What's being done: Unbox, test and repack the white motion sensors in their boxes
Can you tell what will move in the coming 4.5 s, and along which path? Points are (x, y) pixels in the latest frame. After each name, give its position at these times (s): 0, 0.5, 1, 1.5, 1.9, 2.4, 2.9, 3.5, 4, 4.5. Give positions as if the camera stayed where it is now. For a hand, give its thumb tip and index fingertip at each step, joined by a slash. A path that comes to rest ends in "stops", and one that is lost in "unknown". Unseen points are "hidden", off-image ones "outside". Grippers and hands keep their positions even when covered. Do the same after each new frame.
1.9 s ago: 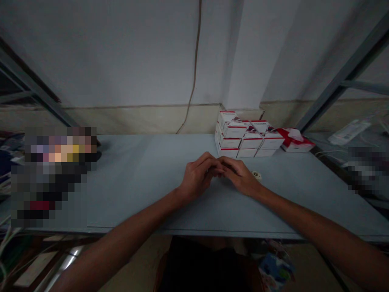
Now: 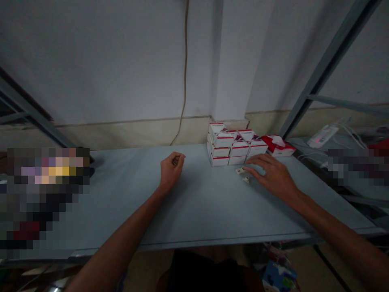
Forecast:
white and red sensor box: (257, 145) (255, 144) (253, 144) (199, 144) (178, 153) (180, 155) (182, 156) (183, 157) (196, 158) (200, 165)
pair of stacked white and red boxes: (221, 138) (221, 138) (221, 138) (221, 138) (221, 138) (215, 136) (261, 122) (252, 135) stops
left hand: (185, 155)/(185, 159) (186, 157)/(186, 160) (183, 155)/(184, 159) (191, 166)/(191, 145) (177, 150)/(177, 146) (182, 151)/(179, 150) (186, 152)/(180, 149) (190, 155)/(182, 149) (199, 169)/(192, 145) (197, 171)/(200, 150)

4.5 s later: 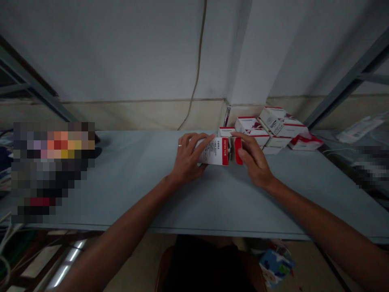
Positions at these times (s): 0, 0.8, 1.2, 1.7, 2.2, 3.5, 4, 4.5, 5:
white and red sensor box: (214, 151) (208, 147) (213, 151) (202, 143) (204, 143) (211, 150) (207, 146) (205, 143) (212, 150)
white mounting bracket: hidden hidden (236, 147) (223, 164) (225, 171) stops
small clear bag of screws: hidden hidden hidden hidden hidden hidden (230, 148) (228, 156) (227, 164)
left hand: (208, 158)/(214, 134) (206, 154)/(208, 132) (213, 162)/(213, 137) (197, 149)/(194, 131) (199, 149)/(198, 129) (207, 159)/(212, 136) (207, 157)/(207, 134) (200, 151)/(202, 131) (204, 153)/(217, 136)
right hand: (238, 151)/(231, 135) (226, 157)/(228, 146) (231, 149)/(235, 140) (218, 164)/(218, 161) (223, 160)/(222, 163) (225, 154)/(223, 151) (233, 146)/(236, 148) (221, 166)/(216, 168) (228, 151)/(228, 141)

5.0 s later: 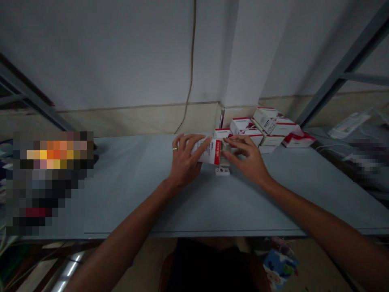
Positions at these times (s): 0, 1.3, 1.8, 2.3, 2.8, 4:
white and red sensor box: (208, 151) (195, 152) (196, 155) stops
white motion sensor: hidden (222, 145) (220, 152) (224, 143) (222, 138) (190, 139)
clear plastic bag: hidden (225, 145) (213, 152) (188, 148) (195, 179) (195, 179)
left hand: (200, 155)/(212, 137) (200, 159)/(201, 145) (203, 140)/(199, 153) (165, 146)/(165, 158) (183, 165)/(172, 146) (186, 152)/(179, 130)
right hand: (224, 152)/(224, 141) (244, 140)/(242, 139) (240, 139)/(222, 142) (241, 136)/(234, 139) (245, 137)/(237, 127) (321, 127)/(315, 134)

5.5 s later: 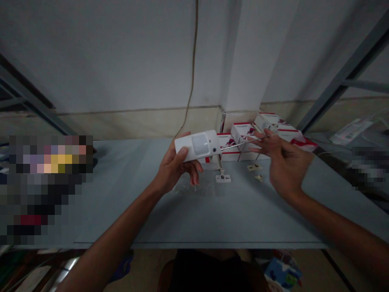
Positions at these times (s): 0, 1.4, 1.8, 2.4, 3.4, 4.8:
white motion sensor: (197, 146) (235, 170) (235, 171) (233, 169) (225, 171) (221, 174)
clear plastic bag: (198, 188) (207, 183) (209, 180) (217, 172) (216, 173) (225, 173)
left hand: (186, 146)/(190, 133) (210, 189)/(212, 190) (212, 185)/(212, 187) (213, 175)/(214, 175) (221, 189)/(221, 161) (225, 194)/(207, 144)
right hand: (270, 134)/(259, 134) (242, 149)/(237, 155) (242, 151)/(236, 156) (240, 150)/(236, 157) (233, 155)/(226, 157) (240, 162)/(236, 162)

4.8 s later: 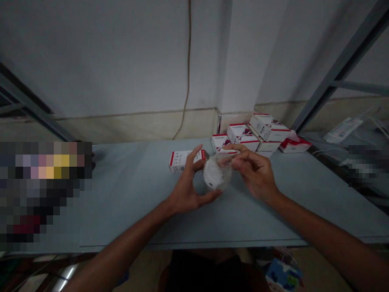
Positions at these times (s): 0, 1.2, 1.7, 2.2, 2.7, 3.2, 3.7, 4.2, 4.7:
white and red sensor box: (184, 160) (187, 163) (187, 161) (200, 162) (195, 159) (192, 159) (189, 158) (200, 157) (207, 160)
white motion sensor: (216, 174) (227, 150) (221, 151) (210, 156) hidden hidden hidden hidden hidden
clear plastic bag: (219, 172) (229, 150) (225, 151) (212, 156) hidden hidden hidden hidden hidden
white mounting bracket: hidden (221, 181) (221, 181) (221, 181) (221, 181) (220, 184) (223, 183) (227, 184) (211, 154)
left hand: (220, 193)/(201, 145) (203, 172)/(208, 151) (205, 167)/(205, 141) (214, 170)/(209, 142) (194, 148)/(193, 145) (193, 146)/(188, 149) (191, 146)/(183, 145) (208, 166)/(197, 151) (219, 173)/(207, 142)
right hand: (233, 161)/(230, 161) (246, 140)/(241, 137) (238, 147)/(240, 150) (212, 167)/(211, 168) (226, 159)/(225, 162) (226, 187)/(221, 181) (228, 168)/(224, 167) (230, 184)/(227, 182) (214, 154)/(215, 151)

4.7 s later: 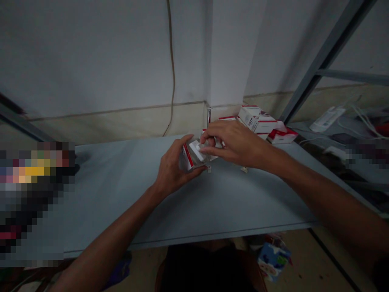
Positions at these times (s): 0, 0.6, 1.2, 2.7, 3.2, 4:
white mounting bracket: (197, 150) (193, 154) (188, 150) hidden hidden (195, 160)
small clear bag of screws: (208, 169) (208, 169) (203, 164) (189, 154) hidden hidden
left hand: (206, 169)/(193, 138) (203, 166)/(190, 148) (197, 162)/(184, 148) (202, 169)/(186, 133) (199, 169)/(187, 136) (206, 176)/(190, 140)
right hand: (200, 151)/(201, 147) (195, 142)/(197, 143) (209, 173)/(206, 171) (190, 155)/(185, 153) (191, 151)/(187, 149) (197, 150)/(190, 146)

